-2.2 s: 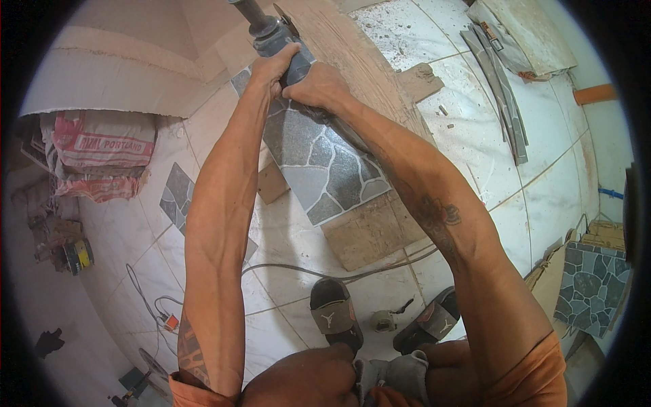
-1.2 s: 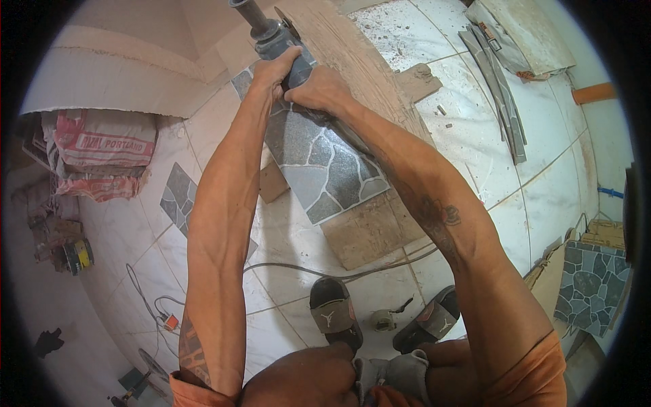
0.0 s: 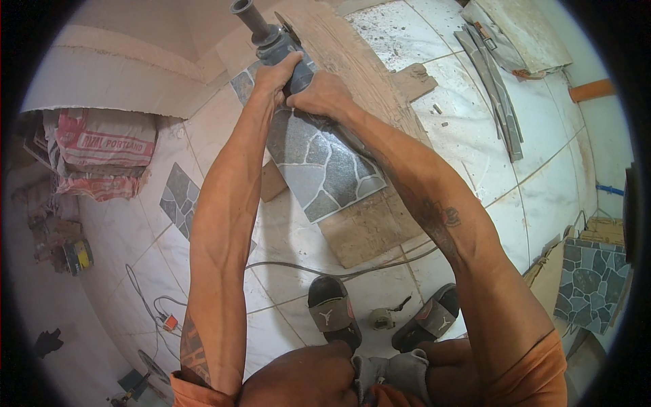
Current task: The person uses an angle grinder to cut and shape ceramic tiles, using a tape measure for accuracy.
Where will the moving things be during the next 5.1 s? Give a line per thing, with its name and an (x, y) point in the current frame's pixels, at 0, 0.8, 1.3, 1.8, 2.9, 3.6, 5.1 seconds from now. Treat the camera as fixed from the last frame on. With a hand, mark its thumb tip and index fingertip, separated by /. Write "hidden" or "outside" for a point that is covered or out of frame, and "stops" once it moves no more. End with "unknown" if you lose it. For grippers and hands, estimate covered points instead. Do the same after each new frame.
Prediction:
gray angle grinder: (289, 61) (292, 63) (292, 64) (291, 65) (290, 67) (294, 70) (298, 77)
left hand: (302, 50)/(297, 53) (305, 52)/(299, 56) (304, 54)/(299, 57) (304, 54)/(298, 56) (302, 55)/(297, 59) (308, 59)/(301, 61) (311, 67)/(306, 72)
right hand: (296, 100)/(315, 92) (299, 103)/(318, 94) (295, 103)/(320, 97) (296, 103)/(319, 96) (302, 106)/(318, 99) (297, 110)/(323, 103) (307, 120)/(327, 113)

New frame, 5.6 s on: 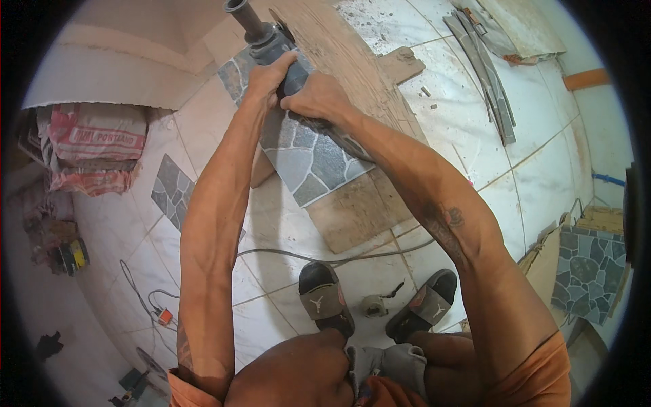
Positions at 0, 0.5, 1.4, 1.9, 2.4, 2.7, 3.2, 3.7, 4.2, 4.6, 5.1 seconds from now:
gray angle grinder: (282, 62) (284, 67) (289, 72) (292, 76) (294, 78) (296, 80) (298, 84) (301, 88) (304, 91) (306, 94) (307, 98)
left hand: (297, 50)/(291, 55) (298, 56)/(291, 59) (301, 62)/(295, 67) (305, 65)/(299, 69) (309, 68)/(301, 73) (309, 71)/(302, 76) (312, 75)/(305, 81) (314, 79)/(306, 84) (318, 82)/(311, 87) (321, 84)/(312, 89) (322, 88)/(314, 90)
right hand: (288, 100)/(312, 94) (295, 106)/(314, 98) (296, 114)/(318, 107) (300, 119)/(323, 111) (302, 122)/(324, 114) (303, 123)/(327, 116) (306, 129)/(330, 121) (308, 132)/(332, 122) (312, 137)/(336, 125) (314, 141)/(339, 127) (317, 145)/(339, 133)

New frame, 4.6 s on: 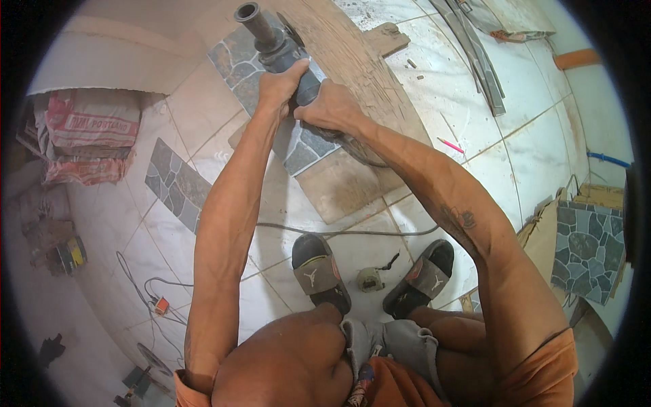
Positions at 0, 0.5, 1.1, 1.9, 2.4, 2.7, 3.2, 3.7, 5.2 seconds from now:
gray angle grinder: (294, 68) (296, 71) (299, 75) (301, 81) (305, 84) (308, 86) (311, 90) (314, 95) (328, 118)
left hand: (308, 58)/(301, 65) (309, 62)/(302, 66) (312, 65)/(304, 71) (315, 70)/(311, 74) (318, 75)/(312, 79) (321, 77)/(316, 82) (325, 82)/(319, 87) (330, 86)/(321, 91) (343, 109)/(336, 113)
right hand: (302, 110)/(327, 99) (306, 114)/(328, 104) (309, 118)/(331, 107) (312, 124)/(334, 111) (315, 128)/(338, 114) (319, 131)/(341, 116) (320, 136)/(342, 122) (325, 140)/(346, 130) (340, 163)/(360, 145)

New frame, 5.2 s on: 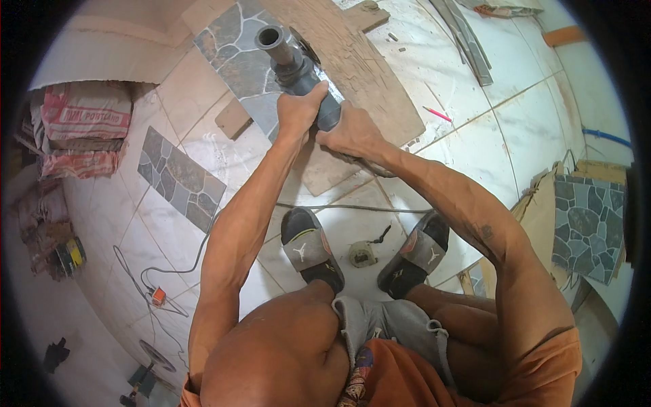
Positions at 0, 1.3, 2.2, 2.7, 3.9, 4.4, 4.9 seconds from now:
gray angle grinder: (311, 91) (330, 76) (364, 15) outside (403, 6) stops
tape measure with green blade: (361, 254) (361, 254) (361, 254) (361, 254) (365, 261) (365, 199) (276, 99)
left hand: (326, 81)/(320, 87) (344, 66)/(338, 68) (363, 48)/(344, 46) (366, 234)/(376, 210) (362, 268)/(374, 251) (375, 214)/(375, 194) (297, 103)/(287, 88)
right hand: (325, 132)/(345, 117) (340, 118)/(341, 117) (373, 47)/(392, 41) (419, 15)/(433, 15) (409, 26)/(425, 20) (413, 19)/(428, 12) (304, 84)/(303, 86)

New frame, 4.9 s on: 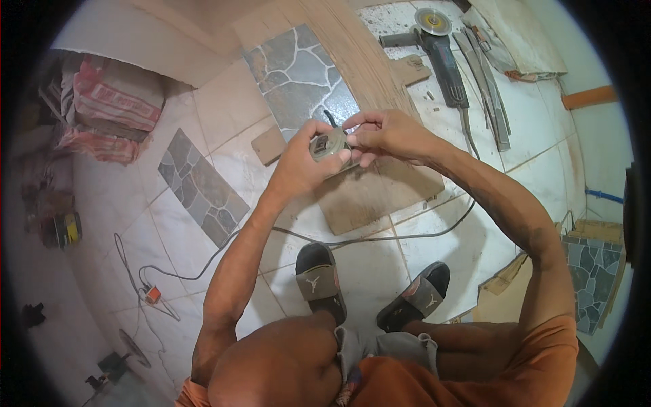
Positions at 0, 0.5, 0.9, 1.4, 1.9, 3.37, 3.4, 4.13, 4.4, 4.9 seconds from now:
tape measure with green blade: (329, 146) (250, 89) (238, 67) (232, 73) (232, 74) (230, 74) (231, 74) (232, 74) (231, 75) (236, 80)
left hand: (344, 151)/(335, 132) (257, 88)/(262, 78) (247, 58)/(247, 65) (248, 58)/(243, 66) (248, 60)/(244, 67) (248, 61)/(243, 69) (248, 60)/(243, 69) (250, 60)/(246, 67) (248, 60)/(244, 67) (252, 60)/(252, 68)
right hand: (353, 134)/(348, 132) (325, 42)/(326, 48) (317, 27)/(324, 39) (315, 29)/(323, 39) (315, 28)/(321, 36) (315, 29)/(320, 33) stops

